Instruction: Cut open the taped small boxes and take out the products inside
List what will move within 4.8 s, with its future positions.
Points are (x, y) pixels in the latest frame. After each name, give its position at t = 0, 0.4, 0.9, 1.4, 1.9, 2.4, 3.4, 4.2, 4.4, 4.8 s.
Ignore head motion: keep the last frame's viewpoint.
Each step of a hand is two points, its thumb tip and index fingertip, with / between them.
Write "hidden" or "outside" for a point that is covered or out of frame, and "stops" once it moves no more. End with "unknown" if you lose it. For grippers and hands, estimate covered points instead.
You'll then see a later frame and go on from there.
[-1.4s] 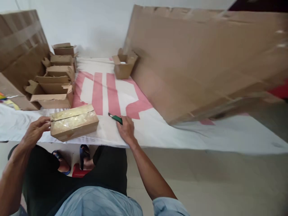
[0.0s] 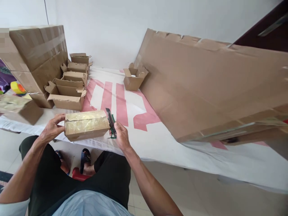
small taped cardboard box: (87, 125) (88, 127) (87, 129) (88, 129) (88, 127) (90, 126) (89, 123) (84, 132) stops
green utility knife: (111, 123) (105, 119) (84, 121) (79, 121) (88, 119) (109, 116) hidden (129, 136) stops
left hand: (73, 127)/(71, 120) (69, 132)/(73, 122) (69, 134)/(74, 122) (70, 134)/(74, 122) (69, 132)/(73, 122) (70, 132)/(75, 122) (72, 135)/(70, 112) (69, 119)/(67, 116) (69, 119)/(68, 116) (72, 118)/(69, 117)
right hand: (115, 122)/(111, 127) (105, 122)/(103, 120) (87, 122)/(81, 122) (81, 122)/(80, 123) (88, 120)/(93, 121) (110, 112)/(116, 114) (120, 123)/(117, 120) (103, 130)/(102, 126) (87, 120)/(86, 118) (64, 116)/(69, 118)

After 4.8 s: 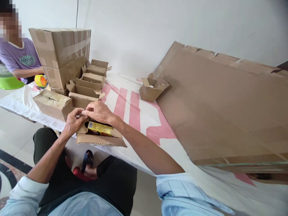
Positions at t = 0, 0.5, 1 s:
right hand: (82, 112)/(86, 114) (85, 111)/(88, 116) (89, 120)/(90, 122)

